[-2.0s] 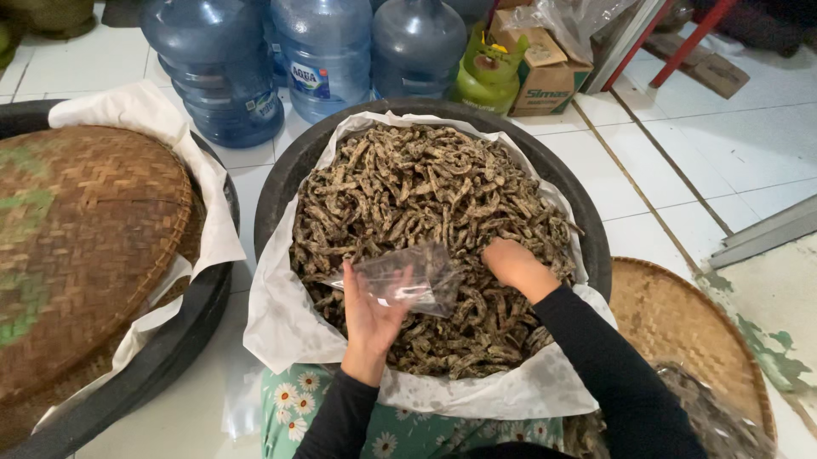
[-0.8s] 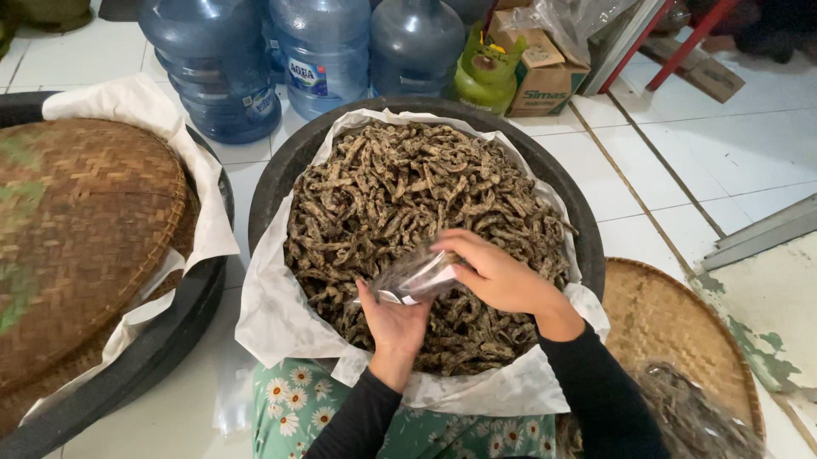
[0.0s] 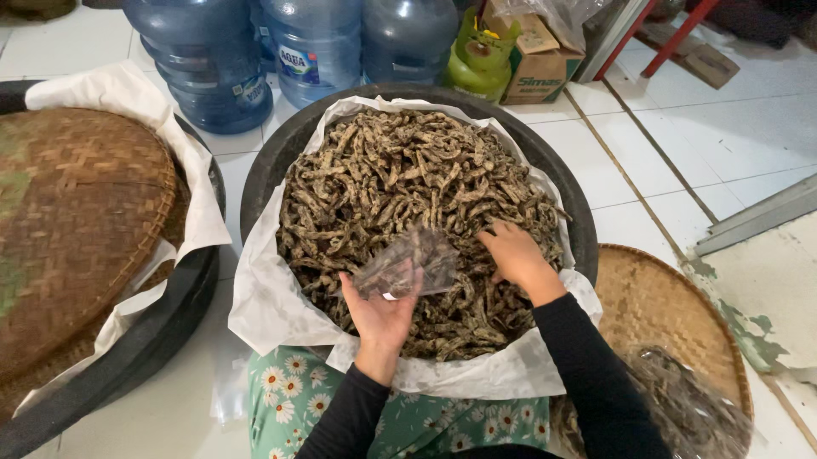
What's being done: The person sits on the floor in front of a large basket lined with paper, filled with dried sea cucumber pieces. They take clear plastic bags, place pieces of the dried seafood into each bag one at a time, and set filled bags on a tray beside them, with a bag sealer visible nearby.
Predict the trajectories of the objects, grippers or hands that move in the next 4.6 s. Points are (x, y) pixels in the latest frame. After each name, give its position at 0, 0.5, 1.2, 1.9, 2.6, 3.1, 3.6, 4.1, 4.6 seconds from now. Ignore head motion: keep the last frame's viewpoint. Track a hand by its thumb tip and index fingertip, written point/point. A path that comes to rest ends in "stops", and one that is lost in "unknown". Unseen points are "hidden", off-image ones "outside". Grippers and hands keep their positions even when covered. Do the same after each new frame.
handful of dried sea cucumber pieces: hidden (503, 242) (507, 248) (439, 267) hidden hidden hidden hidden hidden
left hand: (340, 274)/(379, 256) (341, 276)/(382, 258) (347, 279)/(387, 259) (349, 273)/(394, 253) (353, 273)/(371, 250) (359, 262)/(381, 246) (365, 266)/(387, 250) (359, 270)/(381, 251) (367, 272)/(389, 255)
right hand: (497, 276)/(477, 230) (505, 255)/(506, 241) (496, 253)/(503, 235) (471, 277)/(465, 266) (461, 318)/(452, 302) (435, 310)/(421, 272) (435, 297)/(438, 272) (467, 317)/(455, 297) (464, 306)/(460, 293)

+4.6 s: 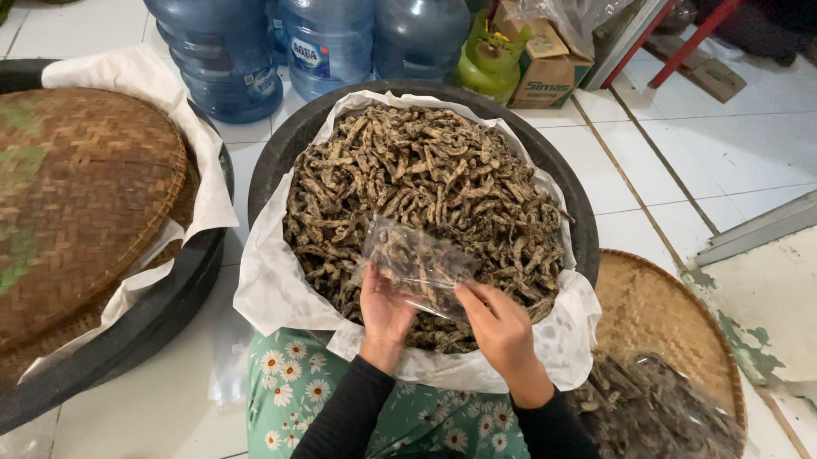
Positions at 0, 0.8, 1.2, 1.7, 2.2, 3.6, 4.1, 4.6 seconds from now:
clear plastic bag: (417, 266) (411, 261) (399, 261) (394, 263) (400, 266) (393, 279) (399, 283) (386, 275)
dried sea cucumber piece: hidden hidden hidden hidden hidden (465, 271) (504, 261) hidden
left hand: (370, 263)/(392, 248) (371, 261)/(392, 244) (358, 268)/(383, 246) (352, 262)/(374, 250) (379, 269)/(396, 261) (353, 272)/(379, 257) (362, 275)/(390, 258) (339, 272)/(364, 251)
right hand: (465, 299)/(462, 285) (455, 281)/(460, 270) (446, 277)/(450, 266) (430, 312)/(425, 278) (427, 312)/(422, 290) (487, 281)/(497, 276) (526, 273)/(531, 268) (474, 280)/(463, 260)

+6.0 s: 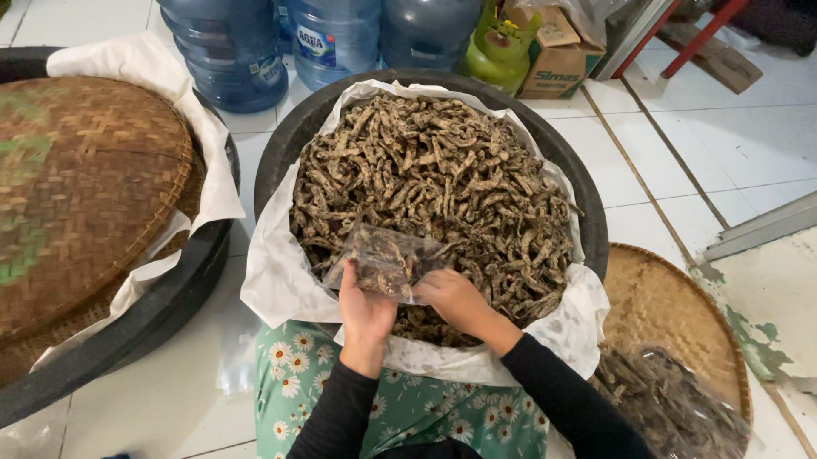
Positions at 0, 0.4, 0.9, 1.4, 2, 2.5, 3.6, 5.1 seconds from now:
clear plastic bag: (388, 263) (389, 264) (407, 272) (406, 269) (378, 250) (380, 253) (394, 259) (624, 386)
left hand: (347, 261)/(371, 244) (347, 261)/(375, 242) (384, 267)/(414, 254) (379, 257)/(408, 247) (331, 254)/(355, 236) (341, 257)/(364, 241) (351, 262)/(377, 242) (315, 259)/(300, 239)
right hand: (424, 302)/(418, 290) (445, 280)/(442, 261) (461, 285)/(458, 272) (439, 290)/(428, 277) (420, 302)/(406, 292) (433, 300)/(420, 287) (472, 292)/(494, 285) (586, 345)/(591, 341)

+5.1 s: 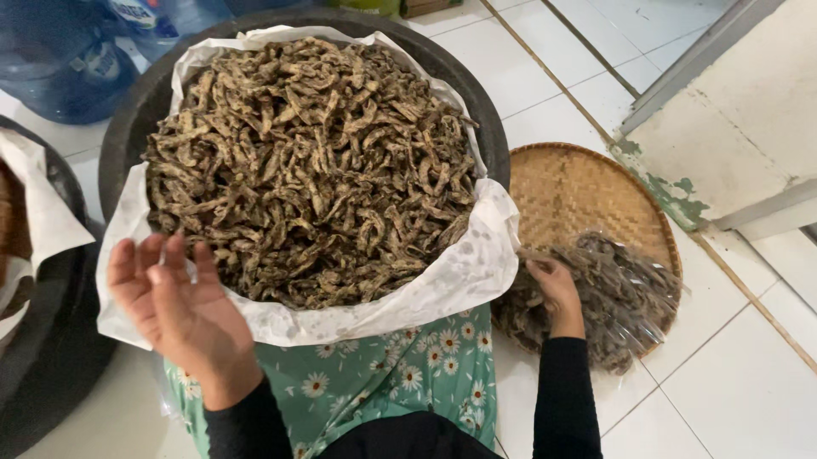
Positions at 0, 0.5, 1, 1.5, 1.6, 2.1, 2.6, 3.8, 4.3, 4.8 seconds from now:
clear plastic bag: (562, 278) (546, 288) hidden hidden hidden hidden hidden hidden hidden hidden
clear plastic bag: hidden hidden (155, 365) (166, 361) (162, 368) (160, 358) (243, 322) (286, 328) (278, 322) (320, 166)
left hand: (163, 268)/(137, 253) (121, 354)/(97, 356) (165, 351)/(127, 363) (175, 379)/(164, 383) (179, 391)/(161, 377) (142, 374)/(131, 382) (242, 338)/(225, 356) (287, 380)/(289, 316) (257, 320)/(212, 263) (246, 175)/(275, 156)
right hand: (520, 253)/(526, 247) (530, 270)/(540, 253) (593, 284)/(603, 277) (537, 265)/(544, 258) (520, 262)/(525, 253) (496, 278)/(498, 265) (453, 286)/(452, 271) (318, 390)/(282, 371) (330, 382)/(296, 351) (407, 274)/(395, 212)

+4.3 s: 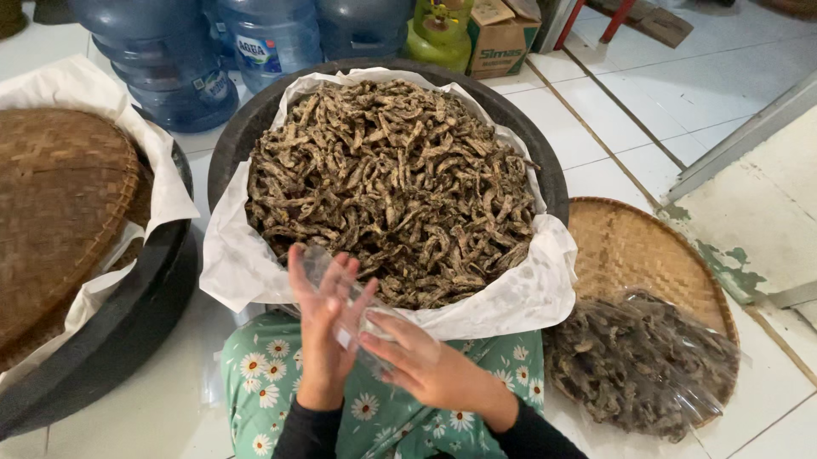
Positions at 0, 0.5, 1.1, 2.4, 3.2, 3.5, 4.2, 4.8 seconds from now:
clear plastic bag: (347, 310) (392, 184) (398, 185) (382, 180) (376, 175) stops
handful of dried sea cucumber pieces: hidden hidden hidden (395, 151) (388, 126) (391, 135) (373, 175) (371, 178)
left hand: (337, 300)/(294, 249) (330, 180)/(351, 171) (331, 191)/(367, 178) (321, 202)/(367, 170) (325, 207)/(376, 186) (326, 207)/(375, 186) (326, 208)/(371, 182) (322, 211)/(367, 182)
right hand: (382, 381)/(362, 339) (455, 298)/(450, 236) (468, 276)/(454, 237) (412, 171)/(399, 126) (399, 148)/(370, 94) (385, 153)/(389, 131) (401, 196)/(400, 164) (403, 198)/(400, 176)

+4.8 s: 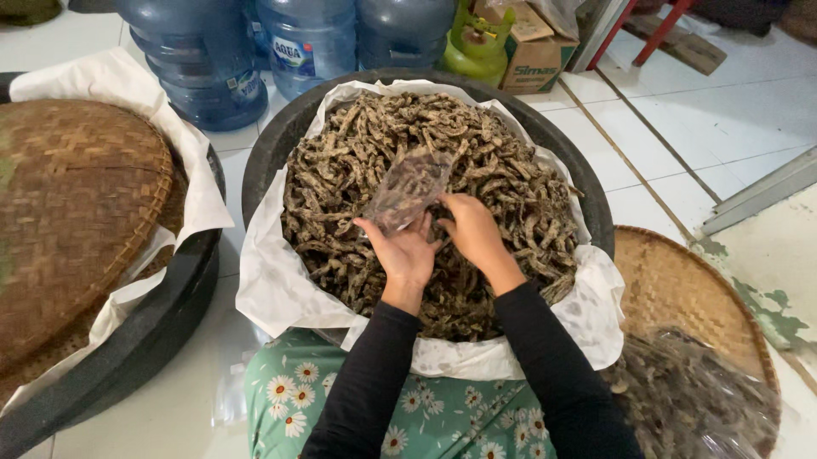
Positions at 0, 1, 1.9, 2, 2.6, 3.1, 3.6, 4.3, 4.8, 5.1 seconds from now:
clear plastic bag: (408, 190) (411, 209) (420, 207) (421, 207) (428, 208) (415, 203) (413, 212) (410, 203) (406, 198) (413, 199)
handful of dried sea cucumber pieces: hidden hidden hidden hidden (528, 195) (430, 188) hidden hidden hidden hidden
left hand: (353, 225)/(400, 197) (367, 217)/(416, 194) (334, 224)/(370, 208) (335, 223)/(371, 207) (341, 220)/(378, 203) (348, 222)/(397, 193) (356, 220)/(375, 190) (339, 223)/(355, 192) (335, 215)/(358, 190) (343, 218)/(368, 192)
right hand: (440, 218)/(438, 194) (435, 207)/(428, 189) (465, 268)/(483, 235) (470, 269)/(479, 243) (527, 220)/(536, 199) (442, 203)/(418, 172) (447, 238)/(449, 217) (489, 204)/(475, 189) (471, 243)/(462, 231) (540, 181)/(544, 167)

